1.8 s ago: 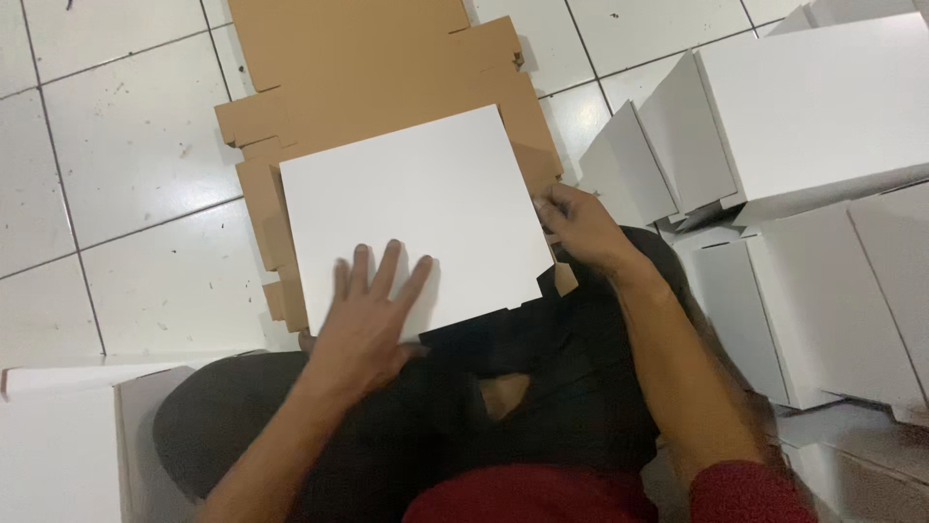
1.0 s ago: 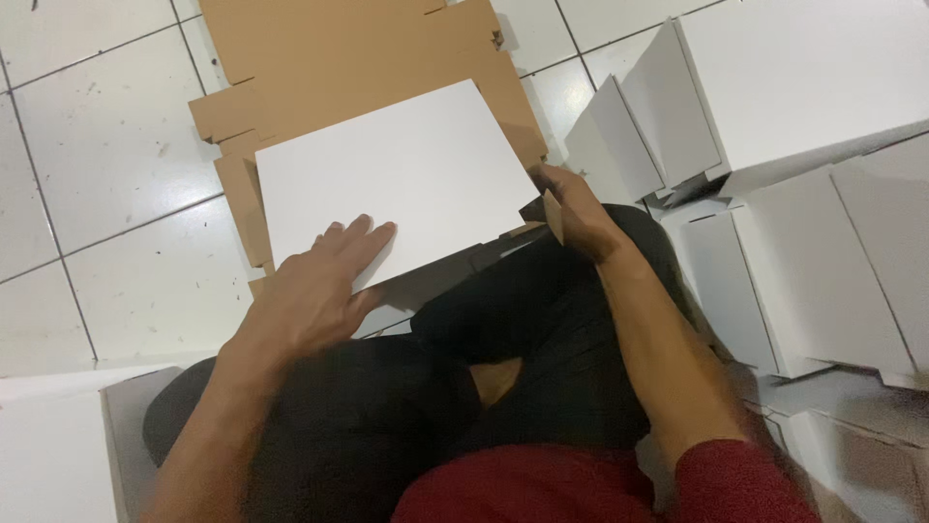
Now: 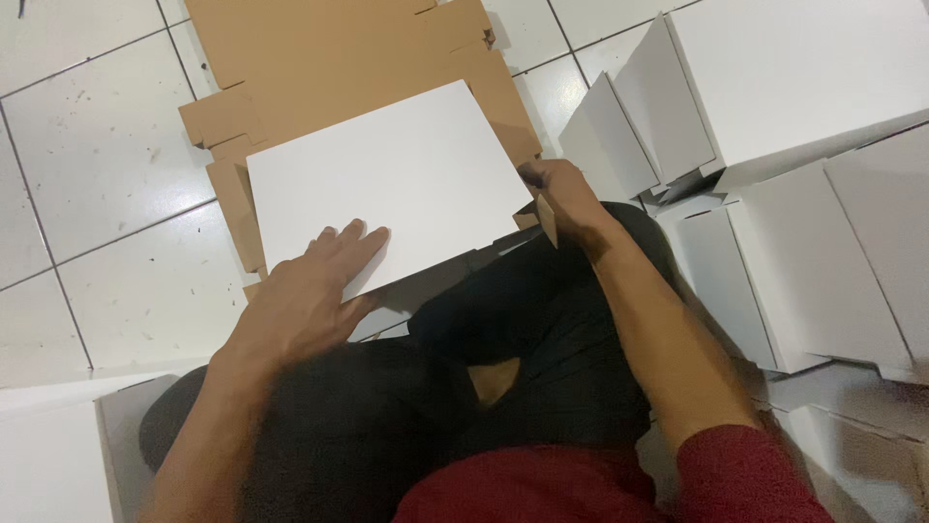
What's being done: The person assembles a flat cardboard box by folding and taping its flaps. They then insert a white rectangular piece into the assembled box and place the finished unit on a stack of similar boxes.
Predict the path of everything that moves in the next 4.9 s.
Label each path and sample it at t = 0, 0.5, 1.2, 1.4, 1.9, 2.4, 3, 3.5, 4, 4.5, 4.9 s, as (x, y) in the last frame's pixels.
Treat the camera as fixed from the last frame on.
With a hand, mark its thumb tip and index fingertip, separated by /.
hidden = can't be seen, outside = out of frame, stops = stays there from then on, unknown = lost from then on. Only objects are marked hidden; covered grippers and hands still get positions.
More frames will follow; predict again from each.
white cardboard box: (386, 195) (388, 194) (388, 193) (389, 194) (388, 191) (388, 195) (397, 213) (392, 211) stops
left hand: (389, 301)/(387, 241) (388, 300)/(389, 240) (384, 303)/(387, 241) (384, 302)/(388, 241) (387, 304)/(389, 245) (383, 306)/(391, 244) (399, 335)/(405, 257) (381, 331)/(401, 256) (394, 336)/(408, 256) (391, 334)/(407, 256) (401, 333)/(409, 255)
right hand: (516, 200)/(509, 193) (511, 206)/(498, 186) (514, 205)/(497, 192) (513, 178)/(515, 174) (511, 173)/(505, 172) (511, 201)/(497, 179) (500, 204)/(501, 181) (507, 203)/(509, 166) (514, 183)/(503, 186) (496, 184)/(503, 183) (464, 153)/(484, 111)

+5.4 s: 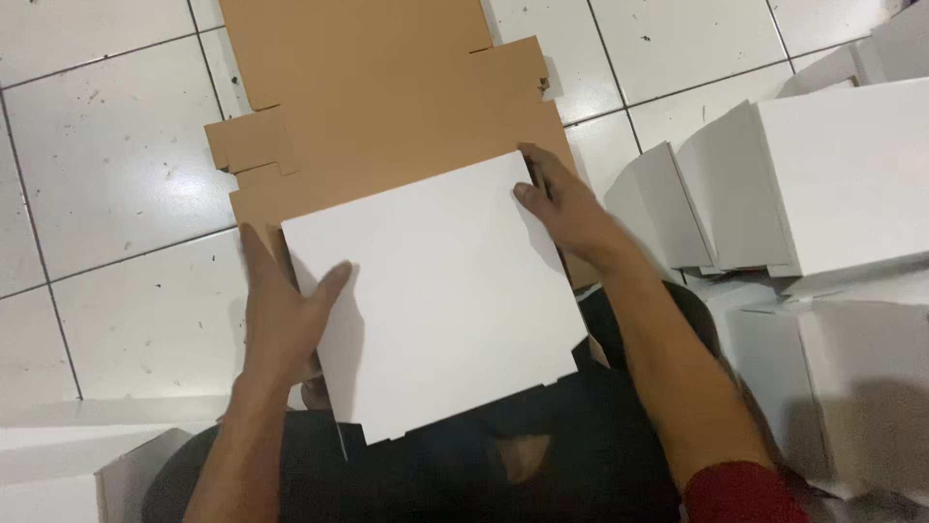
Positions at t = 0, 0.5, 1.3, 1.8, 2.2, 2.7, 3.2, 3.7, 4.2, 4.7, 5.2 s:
white cardboard box: (436, 295) (436, 292) (438, 304) (403, 228) (412, 234) (412, 235) (407, 253) (411, 236) (407, 234) (405, 235) (396, 215)
left hand: (353, 272)/(261, 229) (339, 248)/(278, 228) (324, 301)/(305, 292) (306, 226)/(271, 212) (312, 240)/(264, 226) (316, 243)/(277, 228) (346, 448)/(298, 314) (344, 372)/(295, 320) (333, 371)/(317, 355) (361, 380)/(336, 323) (361, 349)/(329, 309)
right hand: (511, 185)/(526, 149) (523, 191)/(532, 157) (496, 222)/(514, 200) (478, 164)/(491, 143) (539, 247)/(534, 226) (559, 289)/(554, 273) (562, 282)/(557, 273) (564, 282)/(557, 266) (560, 279)/(558, 280) (536, 295)/(550, 242) (532, 256)/(534, 243)

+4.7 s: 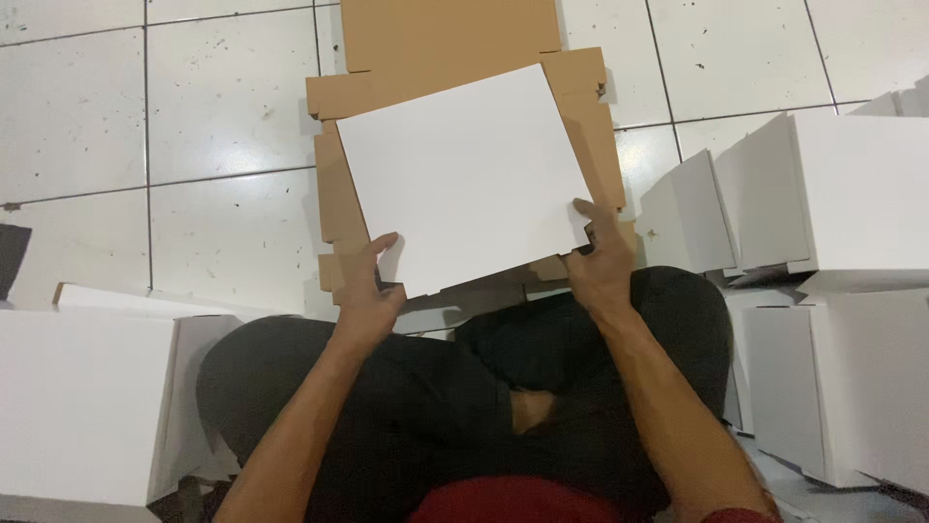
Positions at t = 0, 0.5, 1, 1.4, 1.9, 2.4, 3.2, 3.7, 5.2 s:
white cardboard box: (467, 177) (462, 159) (464, 162) (460, 148) (453, 134) (456, 139) (468, 209) (467, 210) (472, 199)
left hand: (405, 295)/(393, 245) (413, 263)/(389, 231) (418, 259)/(389, 199) (415, 253)/(411, 186) (389, 211)/(408, 182) (397, 214)/(415, 179) (433, 229)/(362, 194) (429, 215)/(354, 162) (407, 289)/(409, 209)
right hand: (570, 252)/(590, 207) (572, 221)/(574, 212) (553, 219)/(593, 180) (541, 207)/(570, 149) (551, 194)/(552, 159) (555, 199)/(552, 166) (559, 215)/(584, 214) (536, 172)/(561, 155) (590, 265)/(590, 237)

